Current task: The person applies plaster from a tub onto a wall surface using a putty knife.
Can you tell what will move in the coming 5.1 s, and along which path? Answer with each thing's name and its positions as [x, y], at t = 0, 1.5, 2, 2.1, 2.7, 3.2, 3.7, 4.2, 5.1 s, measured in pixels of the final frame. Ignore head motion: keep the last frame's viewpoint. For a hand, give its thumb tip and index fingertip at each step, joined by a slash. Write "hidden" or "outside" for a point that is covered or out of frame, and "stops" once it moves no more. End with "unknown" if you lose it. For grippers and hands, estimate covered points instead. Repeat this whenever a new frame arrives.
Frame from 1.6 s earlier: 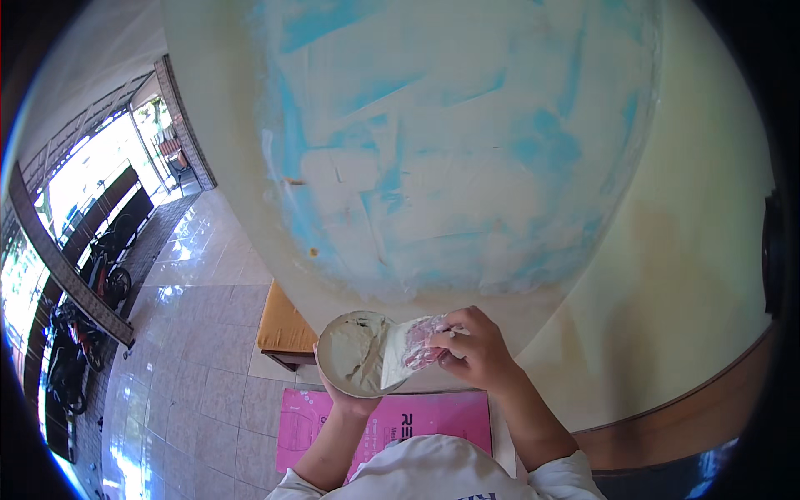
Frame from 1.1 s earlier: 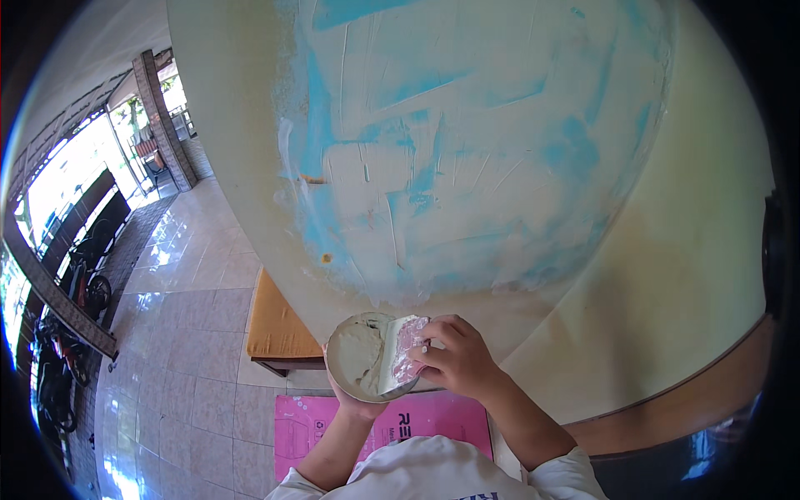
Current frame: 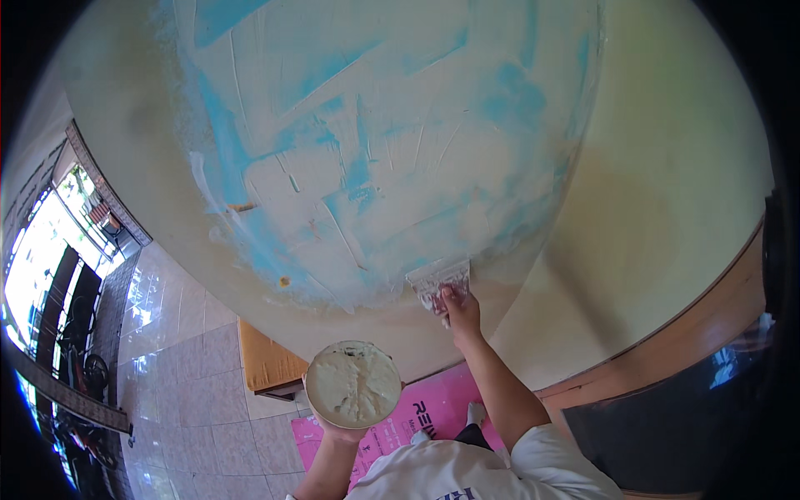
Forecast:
round tub of white plaster: [354, 385] [351, 385] [352, 383] [348, 385] [357, 381] [379, 380] [417, 371] [441, 361] [453, 355]
pink plastic putty knife: [439, 282] [423, 301] [416, 309] [421, 327] [450, 297] [462, 288] [479, 283] [492, 280] [490, 215]
left hand: [318, 381]/[343, 351] [307, 387]/[348, 350] [309, 382]/[350, 347] [318, 394]/[340, 353] [315, 381]/[356, 346] [374, 379]/[378, 342] [377, 370]/[405, 336] [398, 367]/[431, 326] [411, 359]/[443, 319]
right hand: [444, 290]/[443, 290] [425, 301]/[428, 298] [427, 313]/[428, 308] [430, 323]/[427, 320] [463, 296]/[457, 292] [478, 284]/[469, 280] [489, 280]/[485, 278] [502, 277]/[497, 275] [504, 219]/[500, 220]

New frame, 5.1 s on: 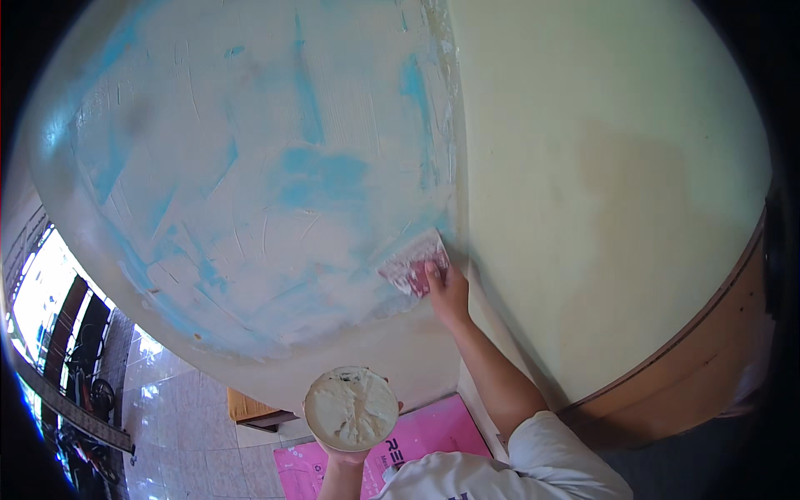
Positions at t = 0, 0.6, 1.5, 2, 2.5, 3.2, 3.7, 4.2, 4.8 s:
round tub of white plaster: [351, 409] [351, 410] [341, 414] [306, 401] [254, 424] [254, 424] [249, 424] [248, 425] [250, 432]
pink plastic putty knife: [415, 262] [432, 262] [423, 340] [345, 370] [252, 362] [270, 415] [240, 440] [230, 461] [212, 426]
left hand: [305, 408]/[346, 374] [306, 409]/[346, 374] [298, 419]/[333, 383] [260, 401]/[286, 371] [219, 431]/[239, 391] [223, 421]/[234, 399] [219, 428]/[230, 404] [217, 429]/[229, 402] [217, 438]/[229, 405]
right hand: [428, 267]/[430, 266] [445, 265]/[448, 261] [436, 336]/[434, 340] [377, 364]/[370, 353] [282, 378]/[273, 380] [300, 432]/[276, 430] [256, 438]/[249, 435] [247, 453]/[242, 453] [210, 418]/[216, 410]

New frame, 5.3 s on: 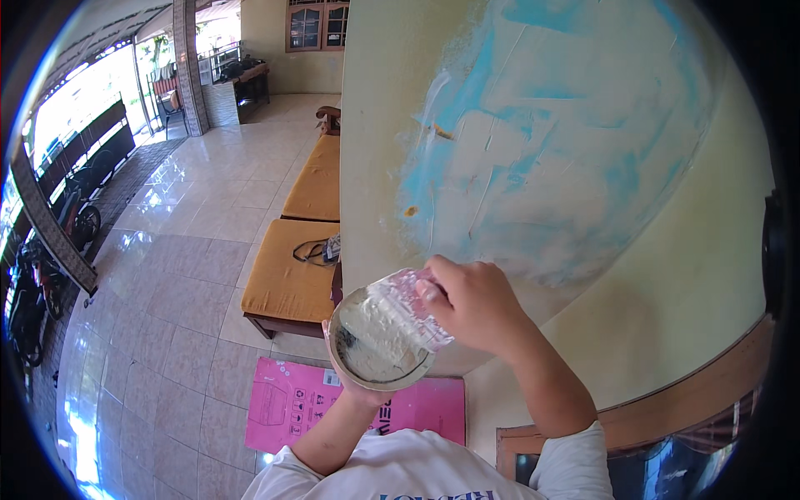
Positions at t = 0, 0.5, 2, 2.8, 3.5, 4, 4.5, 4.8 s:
round tub of white plaster: [379, 341] [396, 338] [405, 333] [399, 342] [424, 348] [454, 346] [465, 342] [480, 338]
pink plastic putty knife: [408, 307] [408, 322] [417, 310] [401, 325] [430, 330] [474, 319] [492, 316] [499, 289]
left hand: [321, 335]/[356, 301] [348, 323]/[394, 297] [385, 351]/[401, 293] [359, 322]/[405, 302] [414, 362]/[420, 306] [438, 357]/[449, 302] [423, 321]/[473, 297] [461, 349]/[477, 301]
right hand: [421, 291]/[434, 287] [421, 305]/[434, 300] [428, 300]/[437, 293] [415, 317]/[423, 307] [444, 323]/[453, 313] [482, 309]/[488, 301] [500, 300]/[504, 296] [512, 276]/[521, 274]

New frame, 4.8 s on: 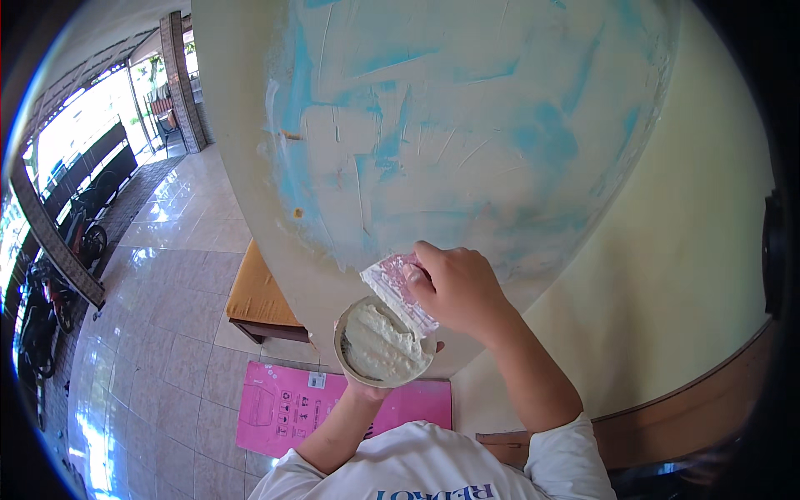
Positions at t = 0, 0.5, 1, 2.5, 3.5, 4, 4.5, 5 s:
round tub of white plaster: [384, 343] [366, 333] [331, 330] [319, 339] [342, 356] [348, 357] [349, 341] [348, 329]
pink plastic putty knife: [399, 289] [380, 276] [355, 312] [360, 323] [340, 339] [361, 330] [393, 305] [392, 285]
left hand: [355, 353]/[386, 303] [322, 327]/[373, 291] [295, 318]/[334, 291] [278, 327]/[328, 304] [302, 326]/[347, 314] [308, 327]/[356, 316] [335, 352]/[350, 304] [317, 339]/[335, 295]
right hand: [414, 275]/[427, 272] [399, 274]/[416, 269] [380, 300]/[386, 290] [381, 299]/[388, 299] [350, 328]/[359, 315] [366, 319]/[376, 309] [407, 301]/[411, 294] [416, 295]/[421, 282]

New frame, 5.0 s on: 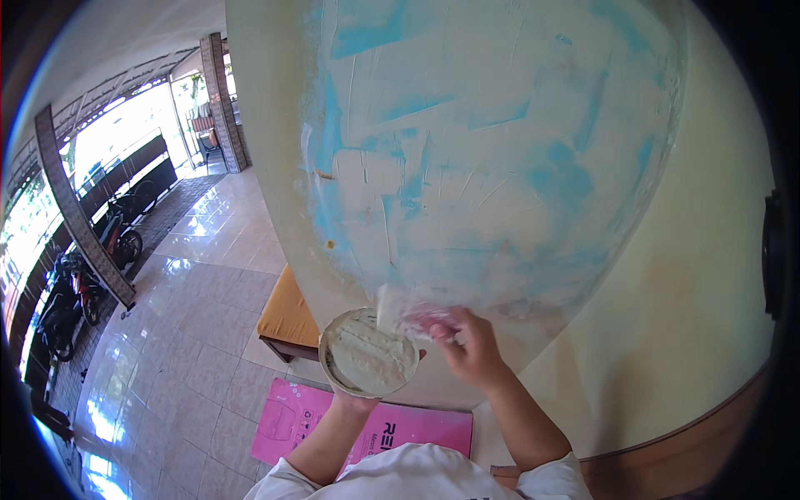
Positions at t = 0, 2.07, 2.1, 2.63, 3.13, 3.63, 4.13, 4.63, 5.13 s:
round tub of white plaster: [369, 354] [322, 336] [326, 331] [318, 335] [332, 330] hidden hidden hidden hidden
pink plastic putty knife: [412, 316] outside outside outside outside outside outside outside outside
left hand: [339, 360]/[359, 322] [285, 315]/[331, 296] [288, 310]/[333, 293] [293, 306]/[334, 293] [301, 292]/[339, 281] unknown
right hand: [434, 326]/[440, 315] outside outside unknown

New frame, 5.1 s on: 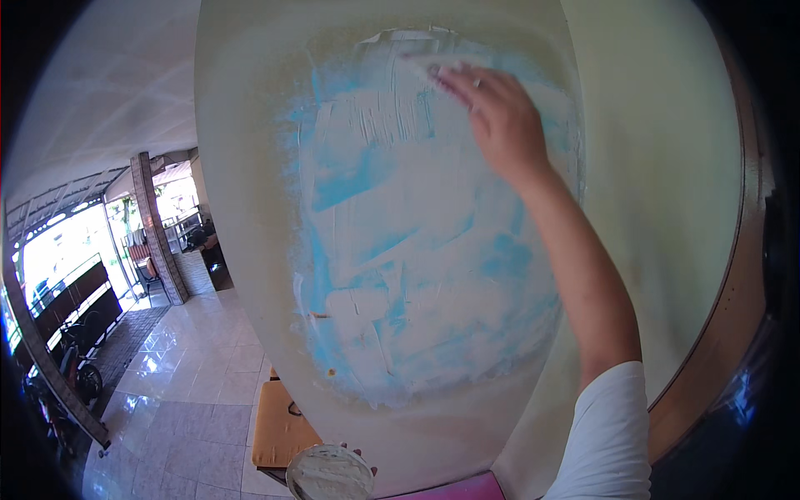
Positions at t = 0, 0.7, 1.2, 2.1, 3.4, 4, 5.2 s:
pink plastic putty knife: [438, 71] [484, 120] [442, 135] [410, 257] [382, 332] [403, 398] [413, 392]
right hand: [468, 106]/[441, 83] [505, 139]/[483, 116] [474, 155]/[447, 138] [421, 282]/[397, 275] [407, 352]/[384, 345] [413, 413]/[395, 406] [418, 410]/[403, 400]

